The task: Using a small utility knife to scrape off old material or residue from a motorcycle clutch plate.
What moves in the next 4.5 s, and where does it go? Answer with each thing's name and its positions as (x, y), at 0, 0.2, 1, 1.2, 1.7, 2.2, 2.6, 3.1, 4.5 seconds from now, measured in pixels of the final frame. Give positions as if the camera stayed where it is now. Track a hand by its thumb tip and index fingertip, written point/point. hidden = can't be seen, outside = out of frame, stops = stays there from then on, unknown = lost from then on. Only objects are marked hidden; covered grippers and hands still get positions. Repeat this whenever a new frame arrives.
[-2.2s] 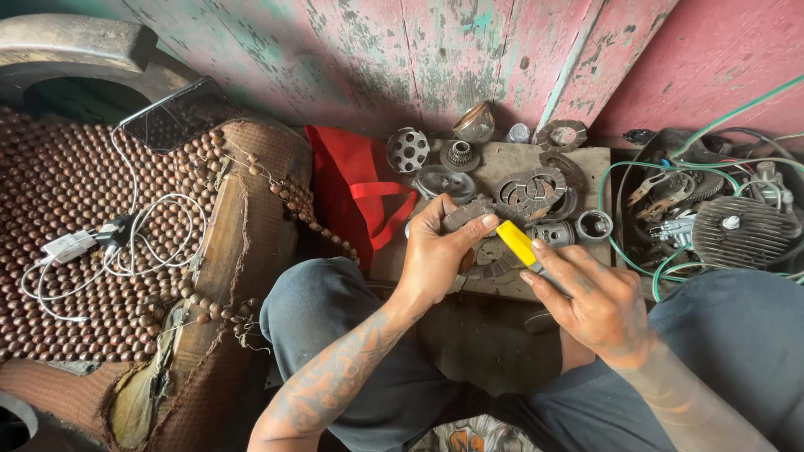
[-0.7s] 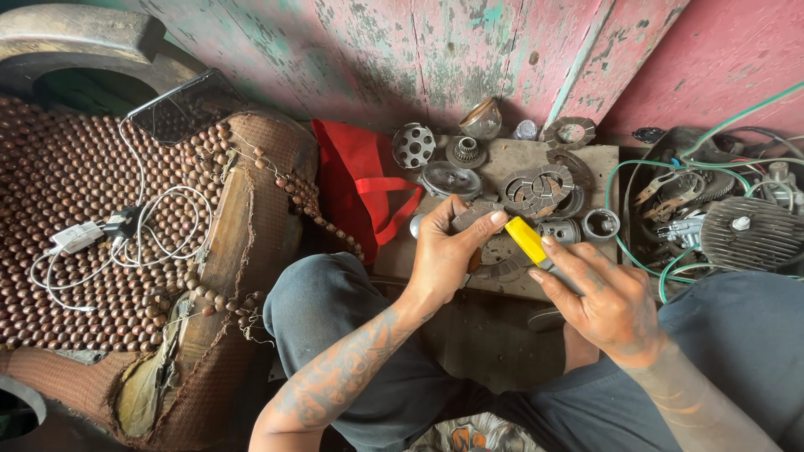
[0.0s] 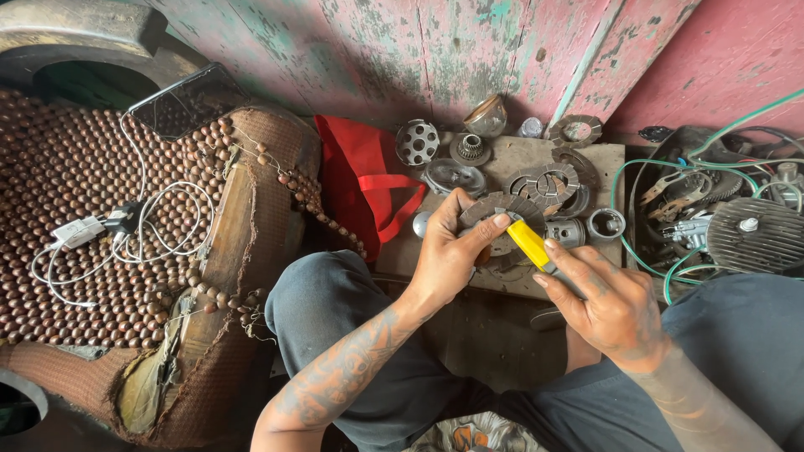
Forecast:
yellow and grey utility knife: (536, 252) (538, 254) (537, 252) (536, 254) (540, 253) (542, 255) (557, 250) (564, 246) (618, 219)
ring-shaped clutch friction plate: (500, 230) (498, 232) (499, 233) (499, 235) (493, 238) (501, 241) (513, 232) (524, 231) (562, 246)
left hand: (506, 217)/(489, 225) (507, 218)/(485, 229) (503, 216)/(474, 227) (503, 219)/(475, 228) (507, 217)/(481, 235) (510, 218)/(485, 234) (524, 209)/(492, 227) (532, 206)/(500, 224) (537, 199)/(502, 233)
right hand: (543, 272)/(543, 244) (545, 275)/(546, 247) (536, 274)/(549, 242) (536, 277)/(548, 245) (546, 274)/(546, 243) (541, 279)/(557, 247) (554, 273)/(573, 240) (561, 269)/(580, 237) (588, 232)/(586, 236)

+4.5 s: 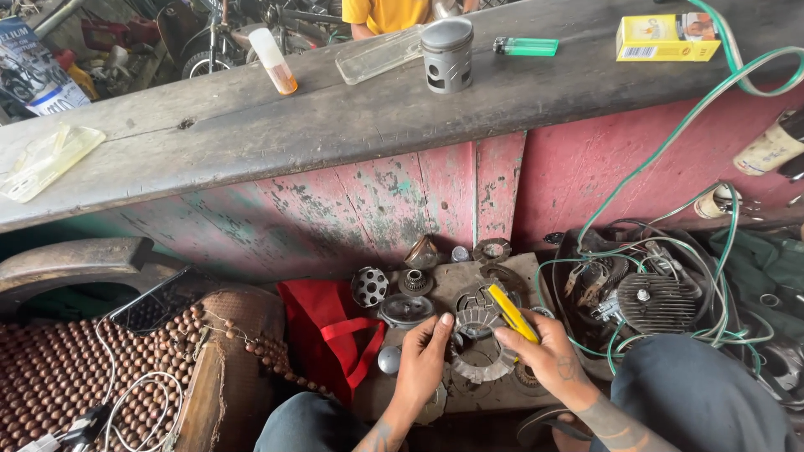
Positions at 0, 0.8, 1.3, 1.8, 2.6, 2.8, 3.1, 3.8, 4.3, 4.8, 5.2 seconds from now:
yellow and grey utility knife: (515, 316) (512, 318) (518, 313) (531, 307) (515, 313) (509, 316) (511, 323) (474, 340) stops
ring-shaped clutch friction plate: (481, 348) (477, 345) (481, 342) (484, 328) (471, 321) (466, 333) (468, 340) (439, 325) stops
left hand: (449, 315)/(432, 348) (459, 321)/(442, 338) (455, 320)/(452, 328) (458, 324)/(457, 325) (448, 315)/(442, 326) (447, 320)/(455, 317) (450, 329)/(457, 323) (432, 313)/(432, 309) (437, 317)/(435, 312) stops
right hand: (498, 332)/(500, 335) (497, 335)/(501, 337) (503, 330)/(507, 333) (515, 327)/(510, 309) (498, 334)/(503, 333) (492, 334)/(500, 335) (497, 344)/(502, 338) (478, 358)/(473, 323) (476, 360)/(470, 326) (482, 359)/(474, 329) (484, 360)/(476, 330)

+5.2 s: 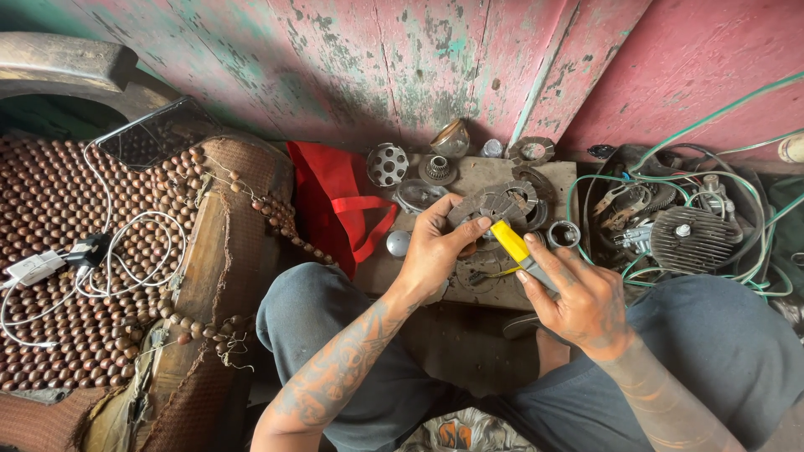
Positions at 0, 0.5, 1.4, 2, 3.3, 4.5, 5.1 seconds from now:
yellow and grey utility knife: (519, 251) (516, 254) (507, 260) stops
ring-shaped clutch friction plate: (486, 229) (481, 233) (470, 247) (476, 242) (475, 245) (474, 247) (469, 248)
left hand: (487, 219)/(483, 217) (485, 220)/(477, 227) (476, 228)/(460, 244) (477, 224)/(470, 234) (477, 224)/(471, 235) (478, 227)/(464, 242) (474, 230)/(460, 240)
right hand: (526, 272)/(526, 240) (521, 273)/(519, 241) (515, 281)/(510, 250) (517, 279)/(515, 248) (514, 282)/(511, 248) stops

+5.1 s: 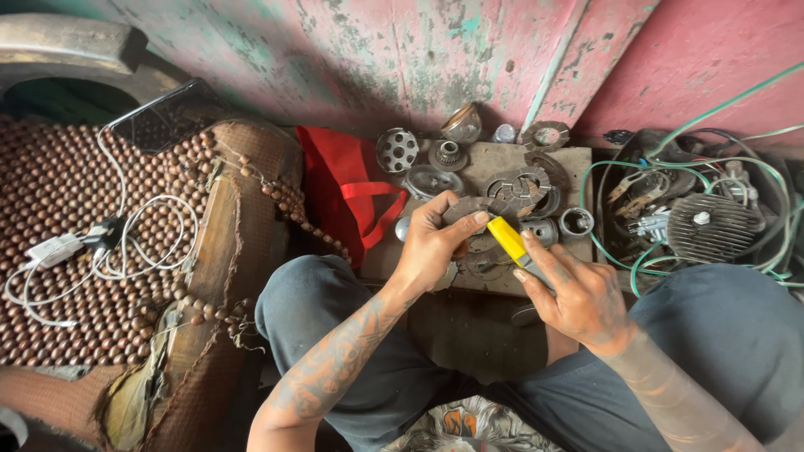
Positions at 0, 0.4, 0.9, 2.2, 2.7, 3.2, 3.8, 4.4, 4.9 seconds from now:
left hand: (484, 213)/(469, 224) (487, 209)/(474, 231) (483, 216)/(464, 225) (489, 209)/(452, 231) (487, 209)/(465, 215) (487, 210)/(471, 223) (485, 210)/(465, 228) (485, 210)/(471, 225) (485, 214)/(466, 231)

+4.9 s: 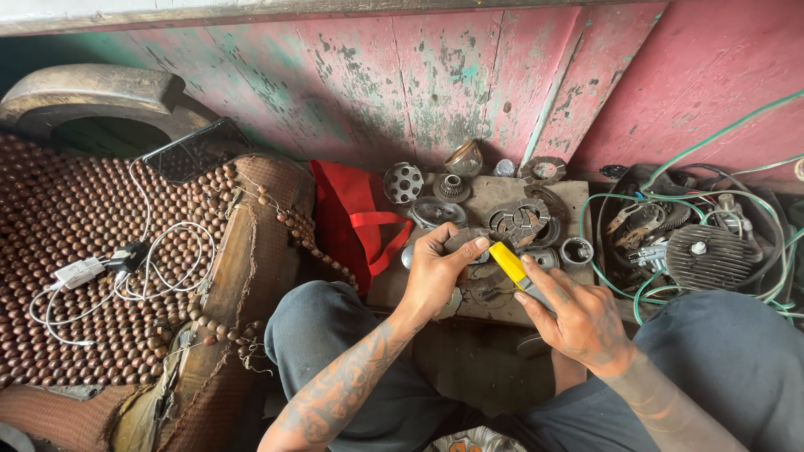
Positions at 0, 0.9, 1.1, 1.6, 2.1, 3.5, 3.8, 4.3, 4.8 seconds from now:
yellow and grey utility knife: (516, 272) (516, 274) (517, 273) (515, 273) (516, 272) (559, 242) (541, 254) (518, 270) (516, 271)
ring-shaped clutch friction plate: (481, 257) (481, 259) (482, 258) (483, 257) (481, 261) (497, 243) (478, 236) (483, 243) (483, 245)
left hand: (485, 239)/(468, 255) (482, 238)/(469, 259) (483, 238)/(468, 259) (485, 239)/(474, 256) (485, 240)/(454, 263) (472, 230)/(484, 232) (462, 231)/(465, 231) (475, 245)/(476, 229) (478, 244)/(476, 238)
right hand: (522, 292)/(518, 259) (519, 295)/(516, 260) (520, 295)/(518, 260) (521, 296)/(517, 261) (515, 297)/(528, 258) (564, 267)/(570, 237) (543, 277)/(554, 243) (520, 286)/(520, 256) (519, 287)/(520, 260)

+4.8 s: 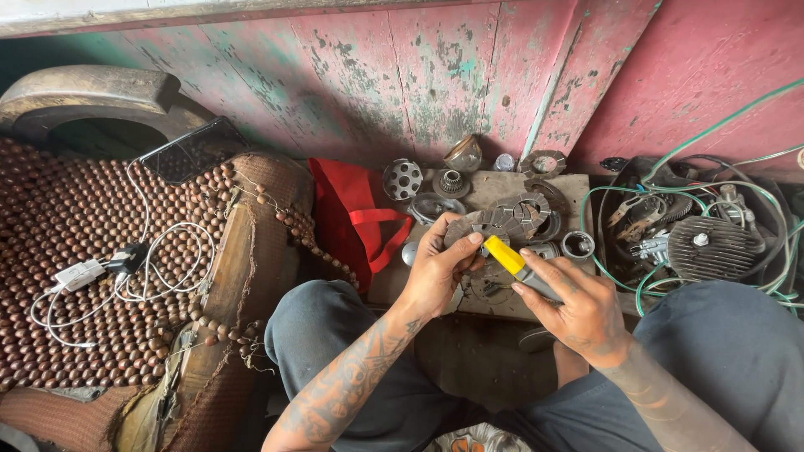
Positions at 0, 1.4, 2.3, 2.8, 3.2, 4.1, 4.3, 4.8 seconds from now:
ring-shaped clutch friction plate: (482, 240) (497, 246) (492, 253) (490, 251) (490, 254) (474, 258) (476, 254) (480, 250)
left hand: (478, 239)/(476, 233) (477, 237)/(487, 240) (474, 240)/(478, 253) (471, 244)/(484, 248) (470, 240)/(479, 252) (473, 239)/(471, 243) (475, 242)/(470, 239) (482, 241)/(471, 235)
right hand: (520, 282)/(521, 254) (518, 289)/(519, 257) (512, 294)/(515, 260) (508, 299)/(511, 263) (508, 296)/(513, 261) (504, 295)/(514, 260) (505, 297)/(515, 263) (518, 293)/(525, 261)

